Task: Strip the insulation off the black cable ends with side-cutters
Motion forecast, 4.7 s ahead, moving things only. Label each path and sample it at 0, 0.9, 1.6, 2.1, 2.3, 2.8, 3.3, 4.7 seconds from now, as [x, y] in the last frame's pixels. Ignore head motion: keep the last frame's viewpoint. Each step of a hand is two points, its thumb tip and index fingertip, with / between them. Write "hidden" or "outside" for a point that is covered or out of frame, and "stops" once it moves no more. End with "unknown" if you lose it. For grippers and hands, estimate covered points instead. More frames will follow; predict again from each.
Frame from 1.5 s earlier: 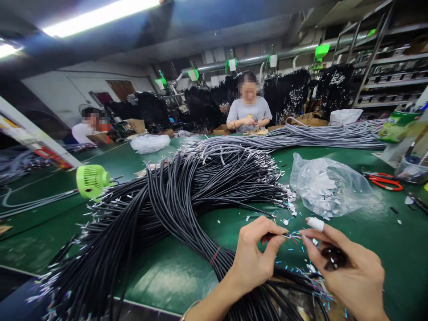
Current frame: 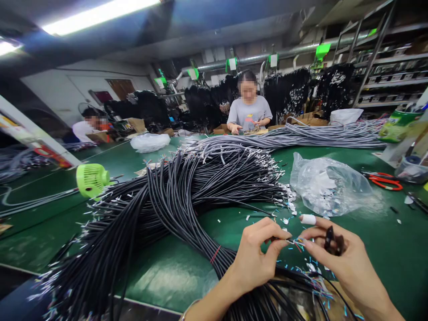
black side-cutters: [333, 243] [336, 247] [338, 250] [357, 237] [342, 231] [330, 233] [328, 231] [313, 242]
black cable: [278, 240] [277, 238] [278, 242] [284, 260] [297, 271] hidden hidden hidden
black cable: hidden hidden hidden hidden hidden hidden [299, 261] [281, 236]
left hand: [286, 240]/[291, 244] [288, 238]/[291, 241] [290, 242]/[292, 245] [289, 236]/[290, 249] [301, 286]/[300, 272] [296, 266]/[289, 263] [293, 264]/[300, 265] [290, 240]/[291, 244]
right hand: [303, 240]/[303, 223] [299, 237]/[300, 222] [302, 238]/[302, 222] [319, 222]/[319, 211] [316, 219]/[313, 211] [309, 222]/[303, 216] [309, 223]/[304, 215] [294, 236]/[295, 242]

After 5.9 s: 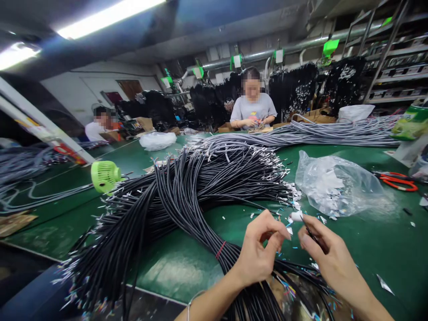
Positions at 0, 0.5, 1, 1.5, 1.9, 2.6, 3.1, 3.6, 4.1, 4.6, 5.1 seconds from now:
black side-cutters: [317, 239] [318, 246] [318, 247] [317, 247] [316, 245] [317, 248] [319, 232] [362, 221] [321, 231] [324, 235] [327, 239]
black cable: [276, 232] [280, 234] [280, 235] [279, 233] [278, 235] [276, 235] [284, 242] stops
left hand: [285, 234]/[290, 240] [279, 242]/[299, 251] [279, 242]/[300, 252] [282, 240]/[300, 240] [284, 236]/[284, 238] [284, 229]/[277, 251] [296, 246]/[297, 250] [294, 239]/[298, 261] [293, 241]/[294, 246] [296, 245]/[289, 253] [295, 244]/[289, 251]
right hand: [299, 232]/[293, 226] [296, 240]/[288, 239] [295, 240]/[287, 238] [296, 239]/[285, 232] [295, 238]/[285, 230] [296, 243]/[291, 236] [298, 235]/[298, 240] [322, 219]/[323, 223] [298, 235]/[303, 240] unknown

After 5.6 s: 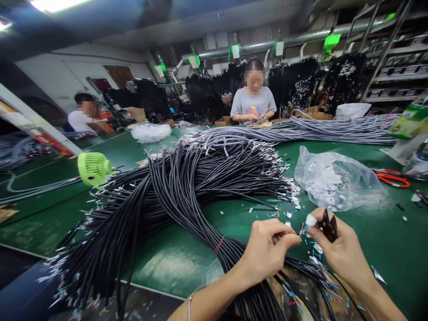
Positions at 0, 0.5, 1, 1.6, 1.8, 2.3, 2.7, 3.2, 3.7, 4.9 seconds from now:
black side-cutters: [329, 227] [328, 231] [319, 228] [321, 241] [320, 241] [321, 238] [323, 242] [333, 236] [325, 225] [341, 218]
black cable: [285, 235] [284, 231] [280, 232] [276, 232] [278, 232] [279, 230] [278, 228] [283, 232] [283, 235] [280, 233]
left hand: [296, 235]/[298, 245] [291, 230]/[296, 249] [291, 231]/[293, 237] [286, 230]/[289, 234] [285, 229]/[289, 234] [286, 230]/[288, 228] [284, 225]/[289, 245] [293, 232]/[294, 241] [295, 237]/[295, 239] [291, 229]/[294, 249]
right hand: [311, 223]/[318, 224] [303, 227]/[305, 236] [301, 225]/[297, 233] [301, 233]/[289, 227] [301, 234]/[289, 227] [300, 232]/[291, 224] [301, 234]/[294, 228] [303, 232]/[305, 236] [303, 228]/[303, 227] [318, 216]/[323, 223]

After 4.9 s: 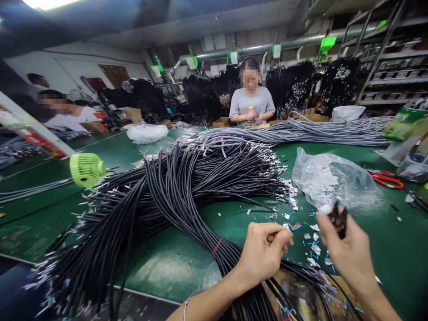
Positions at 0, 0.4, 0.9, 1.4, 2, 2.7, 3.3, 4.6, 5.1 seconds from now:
black side-cutters: [338, 220] [328, 229] [317, 230] [323, 230] [331, 235] [330, 244] stops
left hand: [289, 231]/[292, 252] [290, 233]/[292, 250] [293, 229]/[294, 248] [293, 227]/[292, 247] [292, 227]/[288, 241] [294, 227]/[290, 244] stops
right hand: [316, 218]/[321, 225] [299, 229]/[301, 232] [300, 226]/[303, 231] [299, 228]/[301, 215] [302, 228]/[305, 213] [302, 233]/[305, 218] [301, 233]/[303, 217] [302, 231]/[302, 216] [303, 231]/[307, 215]

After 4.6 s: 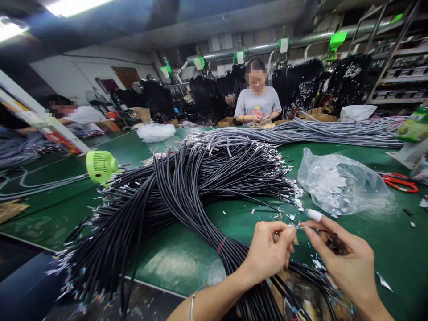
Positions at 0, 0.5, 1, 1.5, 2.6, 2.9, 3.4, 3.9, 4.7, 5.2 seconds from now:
black side-cutters: [336, 244] [335, 245] [337, 258] [344, 238] [361, 227] [347, 226] [337, 228] [333, 228] [331, 229] [339, 228]
black cable: [286, 232] [286, 233] [286, 229] [288, 236] [301, 271] hidden hidden hidden hidden hidden
black cable: hidden hidden hidden hidden hidden hidden hidden hidden [297, 274] [293, 228]
left hand: [298, 225]/[295, 246] [300, 226]/[295, 245] [302, 228]/[291, 238] [308, 241]/[291, 246] [311, 271]/[315, 271] [298, 276]/[300, 265] [299, 289]/[296, 273] [315, 284]/[307, 271] [294, 284]/[296, 273] [300, 236]/[296, 232]
right hand: [308, 231]/[308, 217] [308, 232]/[313, 216] [311, 237]/[311, 226] [308, 234]/[311, 216] [328, 215]/[325, 210] [322, 217]/[317, 220] [317, 220]/[313, 220] [315, 222]/[309, 219] [314, 223]/[307, 219] [316, 223]/[311, 226]

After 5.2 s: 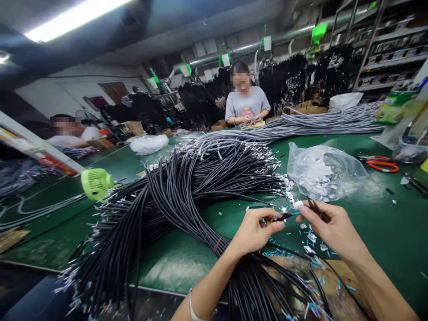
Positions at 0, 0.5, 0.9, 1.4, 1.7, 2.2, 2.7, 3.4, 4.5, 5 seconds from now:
black side-cutters: [318, 212] [310, 217] [313, 217] [312, 212] [312, 228] [310, 215] [295, 213] [302, 228] [309, 229] [312, 220]
black cable: [280, 218] [280, 220] [272, 219] [265, 211] [275, 222] [274, 228] [268, 222] [269, 223] [269, 222] [273, 227]
left hand: [286, 224]/[284, 222] [288, 235]/[288, 238] [283, 217]/[288, 224] [278, 212]/[278, 210] [291, 224]/[287, 224] [289, 229]/[284, 232] [271, 220]/[275, 223] [269, 220]/[276, 225] [273, 219]/[279, 235] [282, 227]/[282, 231]
right hand: [298, 210]/[295, 214] [290, 214]/[290, 215] [291, 215]/[287, 213] [302, 211]/[302, 207] [293, 222]/[290, 221] [289, 217]/[288, 224] [292, 218]/[285, 207] [286, 224]/[278, 219] [291, 225]/[283, 219] [291, 219]/[293, 221]

